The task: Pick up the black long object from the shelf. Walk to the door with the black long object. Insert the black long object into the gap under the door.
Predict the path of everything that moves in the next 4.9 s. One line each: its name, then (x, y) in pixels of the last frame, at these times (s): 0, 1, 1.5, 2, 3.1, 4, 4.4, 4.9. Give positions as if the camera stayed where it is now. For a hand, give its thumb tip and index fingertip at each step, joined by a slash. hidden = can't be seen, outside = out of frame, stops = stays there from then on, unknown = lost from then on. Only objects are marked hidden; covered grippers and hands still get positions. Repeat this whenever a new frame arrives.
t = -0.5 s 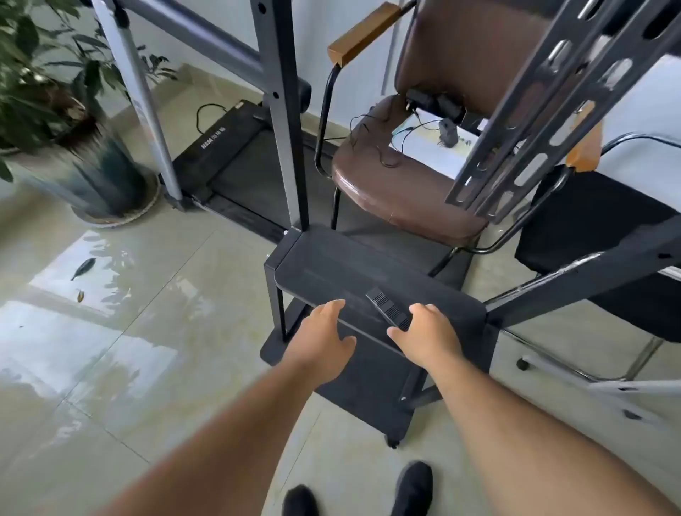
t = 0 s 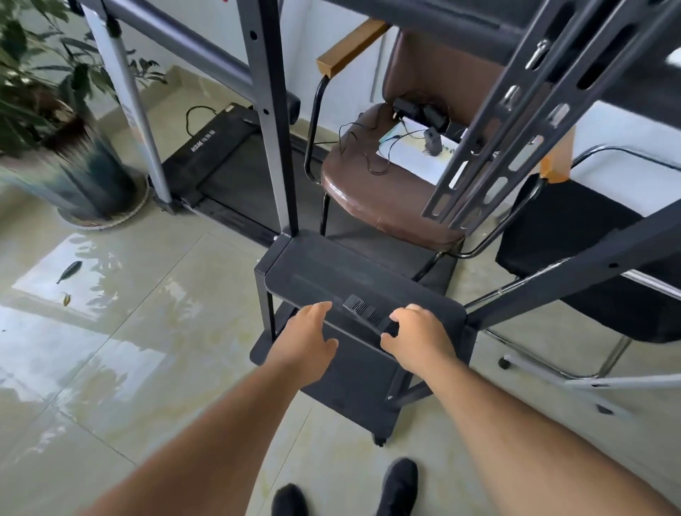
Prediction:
black ribbed door wedge: (370, 314) outside outside hidden hidden outside outside outside
left hand: (332, 334)/(327, 297) outside outside unknown
right hand: (385, 328)/(395, 318) outside outside unknown

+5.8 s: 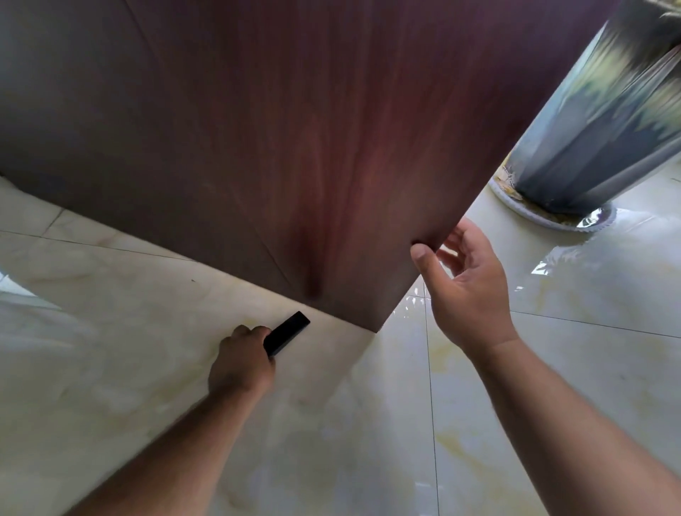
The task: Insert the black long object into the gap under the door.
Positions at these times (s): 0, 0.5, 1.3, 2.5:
black ribbed door wedge: (283, 336) (285, 332) (299, 323) (305, 328)
left hand: (269, 353)/(269, 336) (277, 348)/(271, 329) (288, 337)/(286, 320) (305, 348)/(293, 333)

